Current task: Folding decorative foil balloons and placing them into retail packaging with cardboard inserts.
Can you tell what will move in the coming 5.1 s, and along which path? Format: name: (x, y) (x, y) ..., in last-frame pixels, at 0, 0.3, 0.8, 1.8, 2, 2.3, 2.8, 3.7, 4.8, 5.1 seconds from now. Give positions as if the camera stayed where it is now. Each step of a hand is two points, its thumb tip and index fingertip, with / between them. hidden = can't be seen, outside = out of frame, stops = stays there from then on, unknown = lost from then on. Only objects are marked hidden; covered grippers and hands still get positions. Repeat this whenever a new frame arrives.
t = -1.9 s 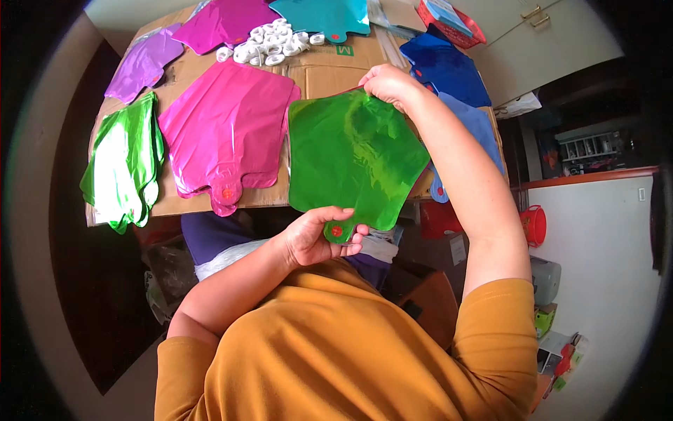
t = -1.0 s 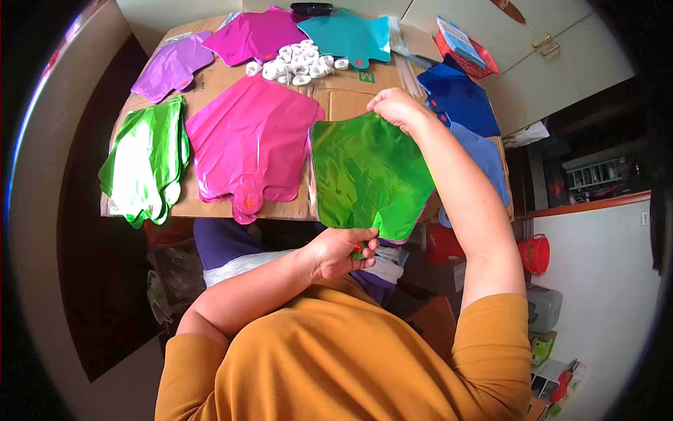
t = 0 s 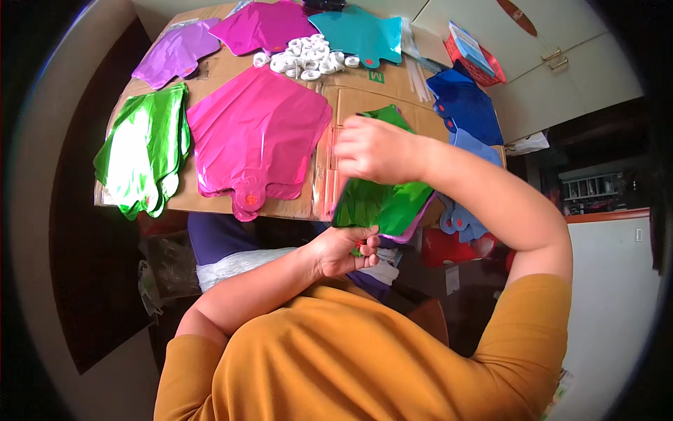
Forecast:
stack of green and pink foil balloons: (385, 187) (392, 175) (394, 181) (392, 174) (392, 171) (377, 163) (378, 167) (380, 169) (378, 236) (368, 233)
left hand: (377, 225)/(372, 231) (380, 226)/(374, 233) (360, 199)/(361, 180) (363, 207)/(383, 142) (366, 209)/(391, 149) (364, 201)/(380, 119) (361, 208)/(383, 143) (366, 210)/(377, 136) (367, 202)/(381, 214) (348, 193)/(366, 198)
right hand: (359, 170)/(355, 166) (381, 193)/(379, 186) (379, 196)/(376, 189) (418, 170)/(419, 169) (418, 175)/(426, 161) (378, 185)/(384, 156) (384, 184)/(382, 155) (419, 155)/(413, 154) (409, 211)/(398, 203) (387, 214)/(395, 175)

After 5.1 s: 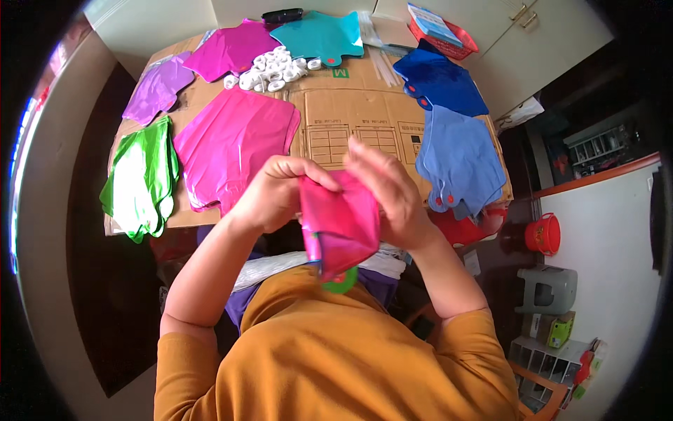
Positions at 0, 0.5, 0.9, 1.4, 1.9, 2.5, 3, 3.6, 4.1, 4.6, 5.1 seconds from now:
stack of green and pink foil balloons: (340, 219) (340, 191) (331, 189) (330, 190) (337, 204) (336, 221) (339, 200) (340, 216) (346, 214) (346, 200) (349, 191)
left hand: (317, 185)/(333, 186) (322, 194)/(328, 191) (317, 199)/(320, 195) (327, 197)/(327, 185) (312, 191)/(323, 192) (302, 196)/(322, 191) (314, 193)/(321, 158) (304, 243)/(317, 200) (336, 282)/(362, 262) (343, 254)/(351, 256) (341, 283)/(342, 275)
right hand: (355, 198)/(349, 157) (350, 223)/(336, 210) (359, 195)/(347, 192) (359, 185)/(354, 195) (362, 192)/(355, 200) (377, 229)/(357, 180) (392, 189)/(371, 178) (368, 181)/(361, 179) (369, 169)/(366, 155) (370, 163)/(364, 146) (371, 157)/(374, 156)

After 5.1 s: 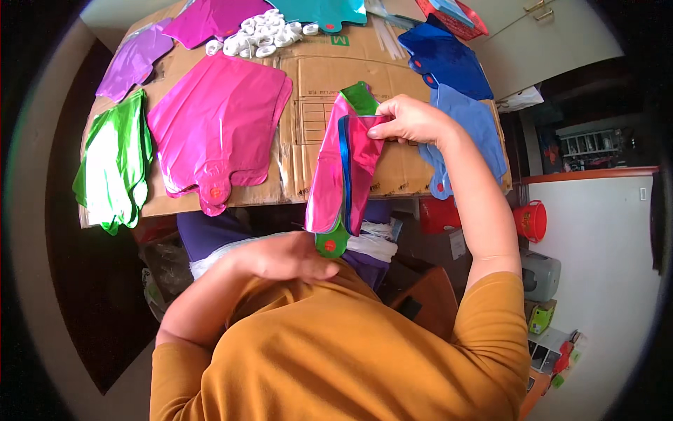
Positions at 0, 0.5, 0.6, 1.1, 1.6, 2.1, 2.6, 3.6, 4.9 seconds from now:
stack of green and pink foil balloons: (345, 172) (350, 160) (354, 153) (355, 152) (355, 150) (354, 147) (351, 147) (353, 144) (350, 249)
left hand: (335, 277)/(335, 265) (328, 167)/(340, 118) (332, 161)/(338, 109) (336, 173)/(346, 94) (336, 175)/(349, 104) (340, 175)/(349, 90) (341, 174)/(354, 106) (336, 172)/(350, 104) (344, 213)/(358, 208)
right hand: (371, 135)/(375, 134) (370, 119)/(373, 105) (371, 112)/(376, 99) (359, 104)/(367, 91) (364, 112)/(371, 83) (355, 152)/(374, 110) (347, 158)/(367, 111) (385, 118)/(381, 124) (395, 209)/(379, 229)

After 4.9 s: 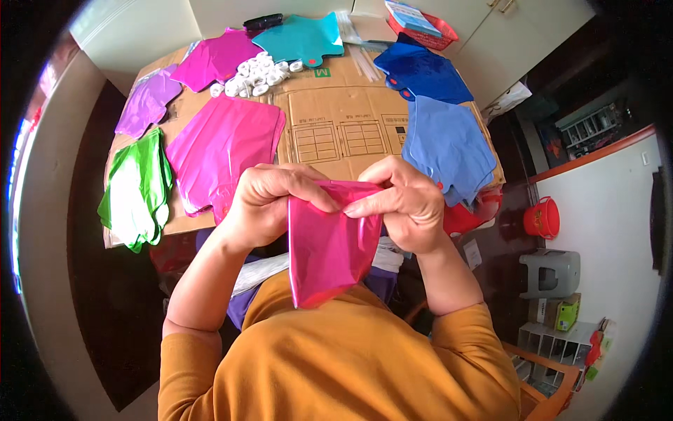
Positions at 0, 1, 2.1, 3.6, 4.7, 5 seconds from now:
stack of green and pink foil balloons: (331, 234) (329, 221) (331, 212) (339, 170) (444, 108) (444, 111)
left hand: (323, 205)/(333, 199) (312, 178)/(318, 181) (308, 200)/(305, 210) (306, 183)/(313, 166) (365, 43)/(362, 42) (365, 34)/(359, 35)
right hand: (368, 200)/(352, 214) (366, 186)/(347, 165) (356, 207)/(343, 212) (347, 193)/(336, 190) (438, 117)/(436, 103) (440, 120)/(439, 105)

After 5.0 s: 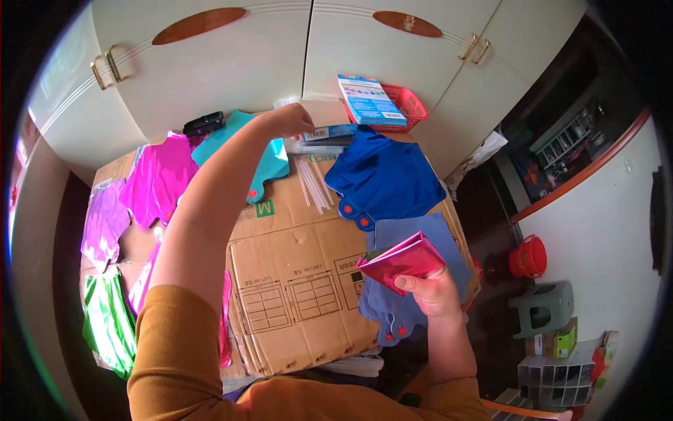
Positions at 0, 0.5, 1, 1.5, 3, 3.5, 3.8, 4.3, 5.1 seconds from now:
stack of green and pink foil balloons: (404, 263) (416, 265) (304, 355) (295, 349) (300, 355) (292, 358) (287, 359) (298, 353) (296, 384)
cardboard insert with blue barcode flap: (327, 117) (312, 235) (285, 347) (289, 343) (296, 350) (292, 348) (287, 349) (295, 345) (292, 369)
small white ribbon roll: (235, 203) (235, 203) (235, 203) (235, 203) (235, 203) (235, 203) (235, 203) (242, 216) hidden
left hand: (315, 131)/(309, 132) (284, 276)/(285, 271) (276, 394)/(255, 375) (289, 368)/(293, 367) (289, 367)/(299, 367) (287, 369)/(297, 367) (287, 369)/(300, 367) (288, 370)/(302, 369) (286, 389)/(300, 388)
right hand: (397, 278)/(397, 254) (408, 281)/(409, 241) (311, 369)/(311, 365) (307, 374)/(308, 355) (282, 340)/(275, 322) (295, 379)/(262, 352) (288, 379)/(253, 354) (252, 218)/(252, 214) (302, 388)/(287, 386)

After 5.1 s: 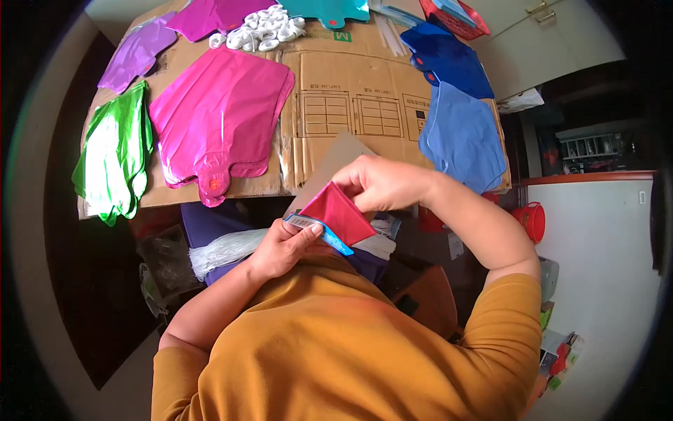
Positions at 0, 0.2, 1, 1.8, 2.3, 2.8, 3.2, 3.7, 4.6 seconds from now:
stack of green and pink foil balloons: (336, 215) (326, 200) (325, 185) (321, 179) (323, 186) (315, 155) (317, 153) (279, 192) (366, 213)
cardboard insert with blue barcode flap: (336, 195) (331, 184) (324, 170) (326, 166) (330, 175) (324, 138) (326, 136) (287, 166) (361, 198)
clear plastic packaging bag: hidden hidden hidden hidden outside outside outside (340, 80) (340, 93)
left hand: (318, 226)/(332, 230) (310, 214)/(325, 219) (307, 202)/(321, 206) (310, 200)/(321, 203) (310, 208)/(318, 213) (305, 176)/(314, 188) (305, 173)/(317, 183) (270, 219)/(281, 222) (314, 230)/(310, 211)
right hand: (349, 213)/(328, 212) (342, 199)/(326, 204) (336, 189)/(304, 157) (321, 179)/(322, 167) (330, 108)/(337, 100) (381, 3)/(382, 3) outside (323, 109)/(326, 105) (372, 226)/(375, 233)

